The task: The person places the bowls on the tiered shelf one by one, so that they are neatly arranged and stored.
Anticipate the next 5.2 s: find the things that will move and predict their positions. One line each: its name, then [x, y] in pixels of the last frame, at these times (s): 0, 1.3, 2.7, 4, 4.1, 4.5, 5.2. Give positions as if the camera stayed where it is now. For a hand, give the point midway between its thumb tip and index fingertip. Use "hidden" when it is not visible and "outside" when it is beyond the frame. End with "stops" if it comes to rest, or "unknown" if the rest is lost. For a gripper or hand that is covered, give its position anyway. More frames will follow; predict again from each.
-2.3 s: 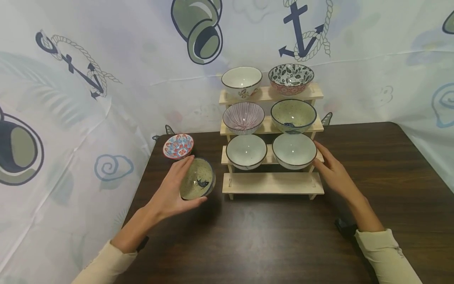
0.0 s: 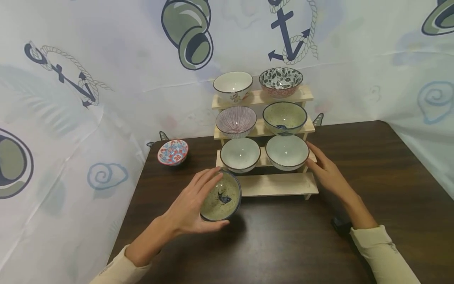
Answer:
olive green bowl with blue fish design: [220, 196] [236, 197] [252, 202] [277, 206] [279, 206] [285, 204] [290, 200]
left hand: [220, 198] [234, 199] [250, 202] [276, 207] [278, 207] [284, 205] [287, 203]

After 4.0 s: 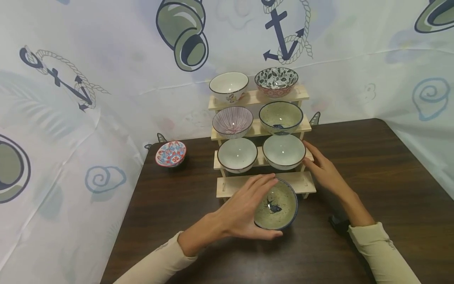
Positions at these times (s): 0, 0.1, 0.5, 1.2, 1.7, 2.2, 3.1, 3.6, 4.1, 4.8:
olive green bowl with blue fish design: [274, 205] [276, 205] [282, 203] [288, 199] [289, 195] [289, 191] [290, 186] stops
left hand: [273, 206] [275, 206] [281, 204] [285, 202] [286, 199] stops

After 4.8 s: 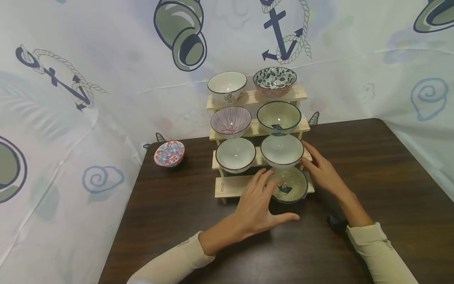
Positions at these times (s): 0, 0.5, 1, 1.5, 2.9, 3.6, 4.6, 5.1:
left hand: [283, 198] [276, 201] [262, 201] [248, 197] [214, 176] [202, 171] [193, 163] [190, 160]

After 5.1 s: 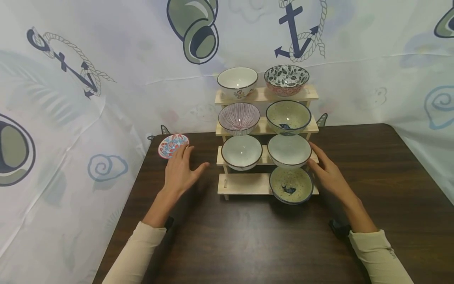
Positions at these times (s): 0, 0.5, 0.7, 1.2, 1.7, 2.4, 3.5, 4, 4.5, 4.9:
left hand: [195, 155] [191, 152] [190, 152] [185, 149] [181, 147] [177, 143] [174, 143] stops

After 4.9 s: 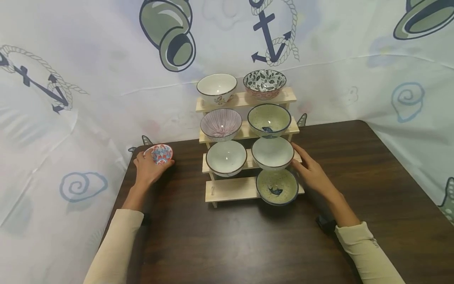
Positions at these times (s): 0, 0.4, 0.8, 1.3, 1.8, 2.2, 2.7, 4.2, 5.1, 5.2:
red and blue patterned bowl: [158, 155] [154, 155] [154, 155] [152, 156] [152, 157] [153, 157] [156, 160] [169, 172] [182, 181] [183, 182]
left hand: [156, 156] [154, 155] [154, 153] [151, 155] [151, 157] [151, 158] [155, 161] [168, 175] [182, 184] [183, 186]

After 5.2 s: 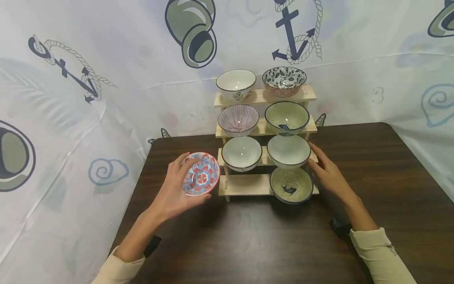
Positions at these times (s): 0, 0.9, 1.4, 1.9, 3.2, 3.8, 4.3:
red and blue patterned bowl: [199, 174] [212, 184] [219, 189] [225, 193] [241, 193] [244, 189] [246, 187]
left hand: [199, 178] [212, 189] [219, 194] [225, 198] [239, 198] [243, 193] [243, 191]

